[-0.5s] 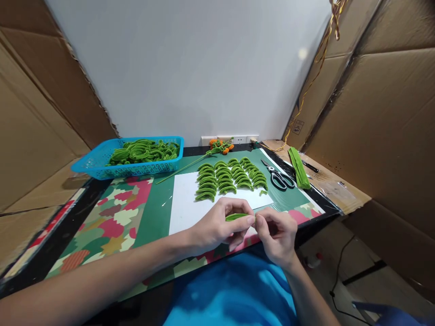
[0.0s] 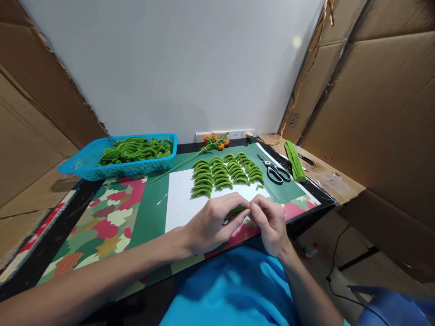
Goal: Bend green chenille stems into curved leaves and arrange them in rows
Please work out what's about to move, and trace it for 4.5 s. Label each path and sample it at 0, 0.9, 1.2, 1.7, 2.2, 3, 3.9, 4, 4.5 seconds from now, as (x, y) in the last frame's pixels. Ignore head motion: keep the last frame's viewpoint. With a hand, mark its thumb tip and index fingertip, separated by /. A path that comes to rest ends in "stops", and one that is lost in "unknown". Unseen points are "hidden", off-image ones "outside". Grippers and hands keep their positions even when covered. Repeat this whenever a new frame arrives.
green chenille leaf: (237, 211) (245, 208) (251, 205) (248, 205) (249, 206) (248, 205) (247, 205) stops
left hand: (248, 212)/(252, 215) (256, 214)/(254, 226) (257, 214)/(257, 233) (255, 215)/(254, 236) (255, 215)/(251, 233) (254, 214)/(249, 236) (253, 214)/(248, 234) (253, 214)/(248, 233) (256, 217)/(247, 241)
right hand: (252, 204)/(252, 221) (254, 194)/(258, 216) (255, 192)/(249, 203) (247, 199)/(242, 198) (252, 196)/(246, 195) (246, 202)/(244, 197) (249, 202)/(243, 199) (250, 202)/(244, 199) (253, 201)/(248, 196)

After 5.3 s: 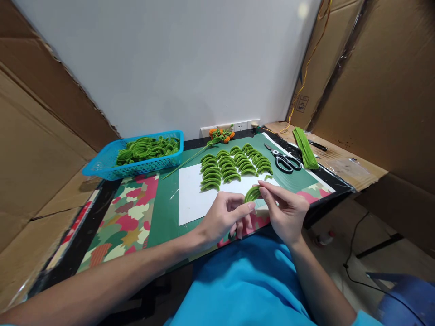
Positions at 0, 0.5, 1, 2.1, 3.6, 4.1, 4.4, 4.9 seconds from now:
green chenille leaf: (253, 193) (250, 192) (251, 194) (256, 190) (254, 191) (253, 191) (247, 191) (277, 169)
left hand: (260, 204)/(254, 217) (250, 191)/(249, 201) (247, 187)/(247, 196) (254, 196)/(252, 203) (249, 189)/(249, 205) (252, 191)/(245, 212) (255, 197)/(249, 208) (255, 202)/(254, 208)
right hand: (262, 190)/(258, 183) (253, 197)/(254, 189) (253, 198)/(252, 192) (264, 189)/(258, 178) (255, 194)/(250, 188) (255, 195)/(250, 187) (257, 193)/(252, 191) (281, 173)/(277, 168)

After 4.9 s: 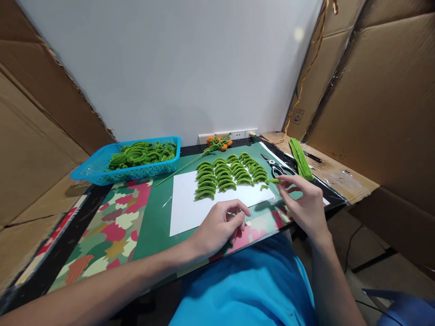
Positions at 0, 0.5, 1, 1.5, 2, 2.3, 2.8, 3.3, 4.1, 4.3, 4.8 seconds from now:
green chenille leaf: (273, 181) (264, 182) (262, 185) (264, 187) (267, 189) (268, 189) (264, 183) stops
left hand: (250, 214)/(250, 219) (250, 219)/(252, 225) (251, 221)/(253, 225) (251, 221)/(252, 226) (252, 221)/(252, 226) (252, 218)/(251, 222) (250, 212)/(248, 216) (252, 218)/(251, 224) (250, 222)/(252, 228) (249, 222)/(251, 229) (247, 208)/(252, 206)
right hand: (278, 184)/(274, 179) (269, 181)/(265, 180) (267, 186)/(256, 185) (261, 191)/(255, 188) (264, 190)/(256, 194) (266, 189)/(256, 191) (271, 184)/(263, 183) (307, 172)/(310, 173) (301, 160)/(302, 160) (301, 157)/(302, 157) (307, 147)/(309, 140)

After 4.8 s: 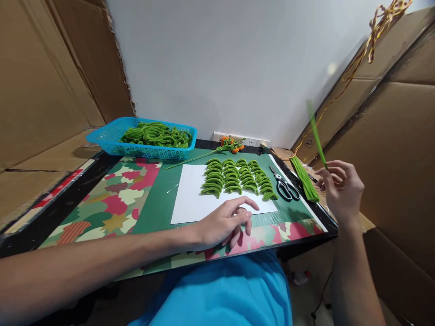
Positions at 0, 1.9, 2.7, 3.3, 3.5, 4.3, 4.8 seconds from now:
long green chenille stem: (316, 134) (233, 192) (245, 145) (248, 137) (262, 138) (268, 163) (268, 171)
left hand: (255, 213)/(258, 213) (207, 207)/(198, 218) (233, 149)/(214, 160) (233, 148)/(226, 155) (239, 152)/(234, 162) (264, 184)/(261, 188) (270, 188)/(262, 194)
right hand: (322, 171)/(325, 165) (267, 197)/(277, 209) (259, 153)/(257, 148) (264, 149)/(253, 156) (274, 146)/(254, 156) (268, 152)/(256, 148) (257, 164)/(251, 159)

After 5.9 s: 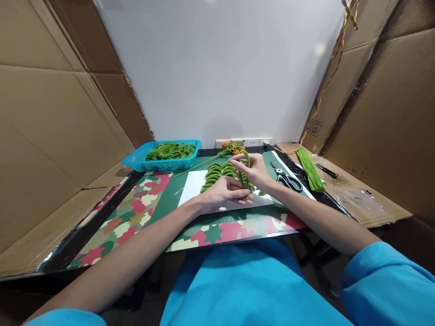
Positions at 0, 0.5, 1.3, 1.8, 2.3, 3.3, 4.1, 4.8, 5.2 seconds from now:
long green chenille stem: (246, 172) (245, 172) (243, 172) (241, 171) (245, 177) (244, 185) (244, 187) stops
left hand: (252, 193)/(252, 195) (252, 196)/(252, 198) (250, 194)/(249, 195) (250, 195)/(250, 198) (252, 203)/(250, 206) (254, 212)/(251, 213) (253, 195)/(254, 201) (252, 198)/(248, 207) (254, 199)/(248, 206)
right hand: (230, 161)/(230, 164) (252, 141)/(231, 164) (245, 148)/(237, 157) (246, 147)/(235, 156) (247, 152)/(238, 158) (242, 162)/(238, 165) (239, 164)/(235, 168) stops

